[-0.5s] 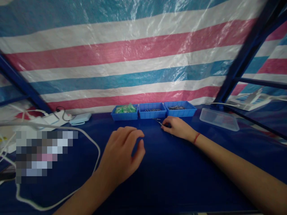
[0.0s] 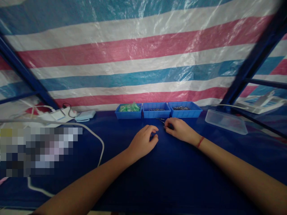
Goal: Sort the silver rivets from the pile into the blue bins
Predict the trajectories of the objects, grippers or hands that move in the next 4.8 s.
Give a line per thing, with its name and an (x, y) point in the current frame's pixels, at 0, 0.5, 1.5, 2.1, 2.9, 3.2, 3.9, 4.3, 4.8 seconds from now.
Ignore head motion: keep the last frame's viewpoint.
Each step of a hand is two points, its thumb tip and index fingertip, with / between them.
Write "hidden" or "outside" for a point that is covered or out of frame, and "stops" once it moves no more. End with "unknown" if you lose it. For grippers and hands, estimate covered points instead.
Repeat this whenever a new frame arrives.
silver rivet: (164, 125) (157, 125) (154, 127) (182, 105) hidden hidden hidden hidden hidden
silver rivet: hidden hidden hidden (175, 132) (175, 133) (172, 129) (154, 127) (153, 129) (152, 129)
left hand: (156, 136)/(159, 132) (157, 133)/(155, 128) (152, 127)/(153, 127) (155, 130)/(153, 124) (156, 133)/(156, 127) (156, 134)/(156, 128) (155, 130)/(153, 129) (153, 128)/(153, 129) (153, 128)/(153, 127)
right hand: (167, 128)/(165, 128) (161, 122)/(161, 122) (155, 131)/(155, 132) (182, 105)/(181, 106) (173, 128)/(172, 129) (176, 129)/(173, 130) (156, 128)/(157, 129) (154, 132)/(153, 132) (153, 134)/(152, 137)

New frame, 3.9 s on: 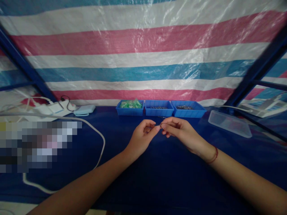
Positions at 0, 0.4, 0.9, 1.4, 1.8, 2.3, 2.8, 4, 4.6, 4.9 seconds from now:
silver rivet: (159, 125) (158, 128) (157, 128) (157, 126) (168, 114) hidden hidden hidden hidden hidden
silver rivet: (171, 128) (171, 128) (171, 128) (171, 128) (171, 128) (173, 129) (162, 116) (166, 118) (167, 111) (189, 107)
left hand: (158, 128)/(156, 127) (157, 127)/(156, 127) (156, 126)/(156, 126) (155, 125)/(156, 124) (155, 125)/(155, 123) (169, 128)/(171, 123) (161, 118)/(162, 119) (168, 122)/(170, 121) (164, 120)/(163, 113) (165, 125)/(168, 120)
right hand: (161, 127)/(161, 127) (157, 131)/(157, 130) (156, 133)/(155, 135) (157, 130)/(159, 130) (169, 118)/(170, 122) (186, 106)/(187, 103) (171, 118)/(169, 117) (167, 119)/(167, 119) (174, 113)/(172, 115) (190, 104)/(191, 106)

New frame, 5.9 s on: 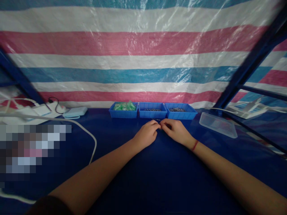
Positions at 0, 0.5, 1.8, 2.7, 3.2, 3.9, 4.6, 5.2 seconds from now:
silver rivet: (160, 125) hidden (160, 120) (170, 107) (176, 109) hidden hidden hidden
left hand: (154, 130)/(161, 129) (151, 126)/(158, 125) (160, 123)/(162, 123) (160, 124)/(157, 115) (157, 127)/(161, 120) (157, 128)/(161, 128) (156, 122)/(157, 123) (157, 120)/(158, 123)
right hand: (162, 125)/(160, 128) (163, 125)/(160, 126) (161, 121)/(161, 121) (171, 112)/(169, 116) (177, 109)/(174, 117) (169, 115)/(168, 123) (162, 124)/(160, 123) (161, 122)/(160, 122)

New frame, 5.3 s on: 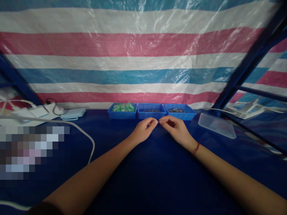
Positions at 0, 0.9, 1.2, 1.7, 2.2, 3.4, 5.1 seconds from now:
blue plastic bin: (122, 112) (122, 112) (122, 112) (122, 112) (122, 112) (123, 113) (162, 126)
bunch of green packets: (123, 108) (123, 108) (123, 108) (123, 108) (123, 108) (123, 108) (157, 121)
silver rivet: (159, 121) (179, 111) hidden hidden hidden hidden hidden
left hand: (157, 122)/(158, 124) (157, 121)/(158, 120) (160, 127)/(161, 130) (162, 137)/(164, 136) (161, 137)/(164, 136) (134, 113)/(128, 114) unknown
right hand: (160, 122)/(159, 122) (180, 109)/(179, 117) (170, 117)/(172, 125) (163, 130)/(160, 132) (162, 131)/(160, 132) (161, 132)/(159, 131) (169, 125)/(167, 104)

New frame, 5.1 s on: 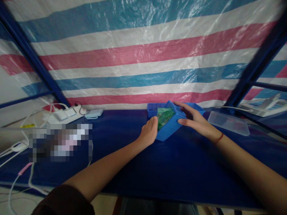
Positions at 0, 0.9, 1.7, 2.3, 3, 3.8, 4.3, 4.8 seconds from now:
blue plastic bin: (170, 121) (167, 124) (190, 102) (139, 84) (133, 111) (130, 111) stops
blue plastic bin: (154, 110) (154, 110) (154, 110) (154, 110) (154, 110) (154, 110) (194, 121) (217, 141)
bunch of green packets: (164, 116) (158, 136) (166, 141) (166, 141) (166, 141) (169, 142) (168, 143) (158, 143)
bunch of metal screws: (160, 110) (160, 110) (160, 110) (160, 110) (160, 110) hidden hidden (216, 140)
right hand: (175, 120)/(174, 102) (166, 134)/(165, 106) (180, 117)/(202, 82) (174, 116)/(190, 92) (172, 117)/(174, 109) (161, 111)/(159, 111) (214, 133)/(214, 130) (229, 151)/(234, 129)

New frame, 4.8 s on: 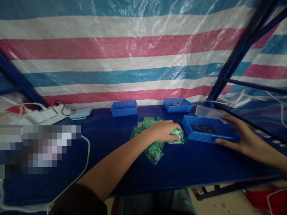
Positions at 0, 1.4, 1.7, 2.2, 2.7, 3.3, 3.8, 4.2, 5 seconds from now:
blue plastic bin: (208, 130) (191, 120) (193, 121) (179, 116) (159, 120) (159, 122) (167, 122) (170, 118) (172, 93)
bunch of green packets: (156, 137) (153, 133) (152, 132) (152, 135) (147, 138) stops
bunch of metal screws: (204, 129) (182, 126) (181, 129) (170, 125) hidden hidden (168, 136) (170, 134) (170, 134)
left hand: (179, 138)/(181, 130) (171, 151)/(165, 142) (171, 144)/(168, 141) (152, 123)/(155, 117) (162, 134)/(163, 124) (162, 135)/(164, 133) stops
right hand: (216, 137)/(219, 118) (190, 120)/(187, 99) (193, 121)/(190, 101) (179, 120)/(174, 96) (157, 123)/(143, 105) (154, 123)/(141, 109) (161, 121)/(148, 108) (164, 118)/(152, 106) (169, 93)/(169, 67)

